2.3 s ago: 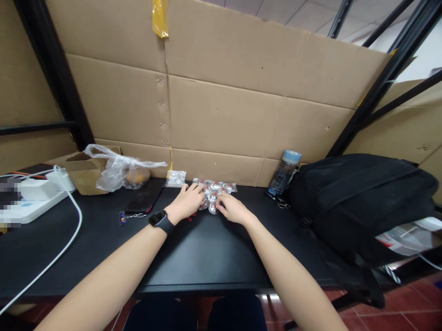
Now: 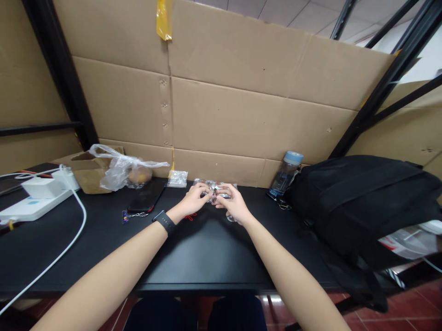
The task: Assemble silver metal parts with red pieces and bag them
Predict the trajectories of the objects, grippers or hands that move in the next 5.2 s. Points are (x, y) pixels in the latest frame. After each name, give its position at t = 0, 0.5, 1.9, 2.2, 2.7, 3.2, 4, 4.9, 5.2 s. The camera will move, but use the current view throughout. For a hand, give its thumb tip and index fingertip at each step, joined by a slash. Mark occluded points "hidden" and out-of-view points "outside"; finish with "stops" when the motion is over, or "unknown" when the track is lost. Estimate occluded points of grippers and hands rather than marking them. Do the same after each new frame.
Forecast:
silver metal disc: (214, 194) (221, 196) (229, 205) (227, 206) (222, 208) (222, 209) stops
small clear plastic bag: (178, 178) (178, 178) (214, 201) (213, 202) (209, 201) (210, 202) (213, 204) stops
left hand: (211, 194)/(212, 196) (198, 187)/(198, 188) (209, 219)/(218, 214) (210, 220)/(217, 218) (205, 220)/(217, 218) (204, 222)/(217, 219) (208, 222)/(217, 222) (205, 225)/(217, 223) (204, 225)/(218, 222)
right hand: (216, 197)/(217, 189) (214, 205)/(215, 191) (225, 216)/(224, 208) (223, 218)/(224, 211) (220, 216)/(218, 211) (220, 216)/(219, 213) (226, 218)/(220, 216) stops

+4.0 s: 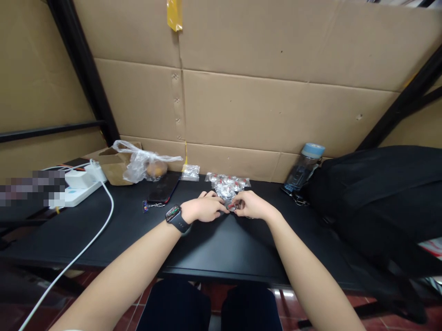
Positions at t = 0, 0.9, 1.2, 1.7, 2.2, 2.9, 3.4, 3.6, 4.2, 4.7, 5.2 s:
silver metal disc: (233, 206) (234, 208) (234, 206) (232, 203) (228, 198) (230, 193) (229, 198) (229, 200) (229, 195) (242, 192) (241, 192)
small clear plastic bag: (225, 198) (225, 198) (225, 198) (225, 198) (227, 204) (230, 193) (229, 198) (230, 200) (229, 196) (242, 192) (241, 192)
small red piece: (203, 207) (203, 207) (203, 207) (203, 207) (203, 207) (203, 207) (203, 207) (203, 207) (203, 207) (203, 207) (214, 195)
left hand: (221, 215)/(229, 215) (218, 217)/(229, 216) (217, 217)/(230, 216) (217, 221)/(231, 216) (217, 219)/(227, 221) (220, 199)/(221, 200) (220, 198)/(223, 194) (220, 205)/(228, 201) (224, 193)/(224, 193) (207, 203)/(207, 201) (215, 199)/(214, 201)
right hand: (239, 212)/(232, 209) (239, 214)/(231, 210) (238, 212)/(232, 209) (232, 211)/(229, 203) (230, 204)/(227, 192) (237, 198)/(239, 198) (236, 204)/(230, 200) (234, 212)/(228, 201) (231, 200)/(231, 198) (248, 194)/(247, 188) (253, 222)/(249, 210)

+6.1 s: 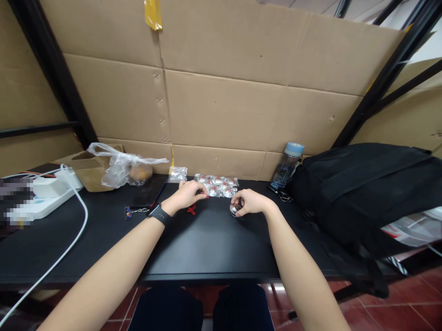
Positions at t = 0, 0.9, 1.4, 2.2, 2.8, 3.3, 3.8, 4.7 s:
silver metal disc: (235, 209) (217, 189) (217, 189) (215, 200) (217, 205) stops
silver metal disc: hidden (236, 213) (236, 213) (235, 212) (235, 212) (223, 190) (217, 191) (215, 189)
small red piece: (206, 193) (213, 189) (215, 189) (215, 196) (218, 202) (218, 202) hidden hidden
small red piece: (191, 211) (191, 211) (191, 211) (191, 211) (192, 208) (213, 190) stops
left hand: (206, 196)/(206, 197) (214, 191)/(214, 192) (214, 189)/(214, 191) (205, 189)/(210, 190) (194, 204)/(194, 204) (214, 191)/(214, 192) stops
right hand: (238, 217)/(232, 207) (214, 198)/(217, 185) (217, 189)/(217, 191) (218, 198)/(219, 201) (236, 219)/(232, 209) (220, 198)/(223, 181) (214, 198)/(217, 186) (219, 189)/(216, 195)

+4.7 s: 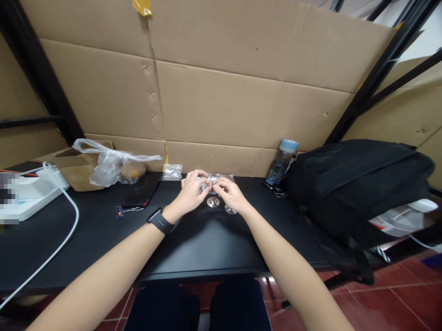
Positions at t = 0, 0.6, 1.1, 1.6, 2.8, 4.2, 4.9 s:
silver metal disc: (213, 201) (213, 201) (212, 200) (211, 189) (221, 189) (224, 189) (225, 188)
silver metal disc: (211, 186) (211, 189) (212, 195) (211, 188) (220, 187) (223, 188) (225, 187)
small red piece: (210, 186) (212, 189) (210, 195) hidden hidden hidden hidden
small red piece: hidden hidden hidden hidden (187, 208) (203, 207) (200, 205)
left hand: (210, 187)/(211, 187) (215, 195)/(215, 192) (211, 193)/(209, 194) (205, 190)/(204, 192) (198, 201)/(192, 202) (203, 209)/(205, 207) (168, 175)/(169, 176)
right hand: (215, 186)/(212, 192) (216, 188)/(215, 193) (215, 198)/(211, 191) (217, 192)/(216, 193) (211, 194)/(210, 182) (214, 198)/(214, 186) (216, 197)/(216, 185)

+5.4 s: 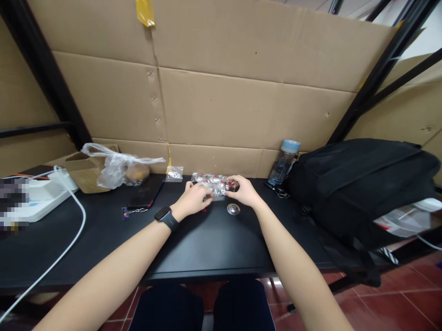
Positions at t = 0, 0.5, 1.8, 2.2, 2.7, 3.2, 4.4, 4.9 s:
silver metal disc: (232, 186) (232, 195) (223, 197) (222, 194) (217, 191) (217, 195) (219, 194) (220, 193)
silver metal disc: (232, 185) (232, 194) (223, 195) (223, 193) (220, 193) (217, 194) (219, 193) (220, 193)
left hand: (212, 199)/(212, 201) (215, 208)/(220, 206) (212, 211)/(222, 211) (211, 213)/(221, 211) (206, 207)/(216, 213) (209, 202)/(211, 202) (211, 202)/(208, 202) unknown
right hand: (226, 193)/(225, 182) (227, 205)/(226, 196) (225, 204)/(222, 201) (220, 200)/(223, 194) (218, 195)/(218, 187) (227, 203)/(222, 200) (226, 201)/(223, 193) (228, 208)/(219, 201)

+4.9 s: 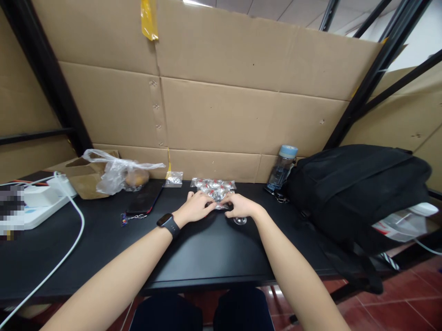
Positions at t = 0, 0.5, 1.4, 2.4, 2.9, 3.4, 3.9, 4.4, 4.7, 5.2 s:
silver metal disc: (240, 220) (240, 220) (238, 218) (220, 194) (217, 192) (212, 191) (211, 195) (203, 203) (198, 202) hidden
small red piece: hidden hidden (201, 200) (212, 193) (213, 193) (212, 192) (214, 196) hidden hidden hidden
right hand: (228, 213)/(219, 206) (224, 208)/(218, 201) (243, 228)/(236, 215) (216, 204)/(215, 189) (214, 202)/(214, 187) (215, 195)/(216, 194) (216, 196)/(217, 199) (227, 216)/(225, 208) (240, 227)/(232, 212) (242, 228)/(233, 213)

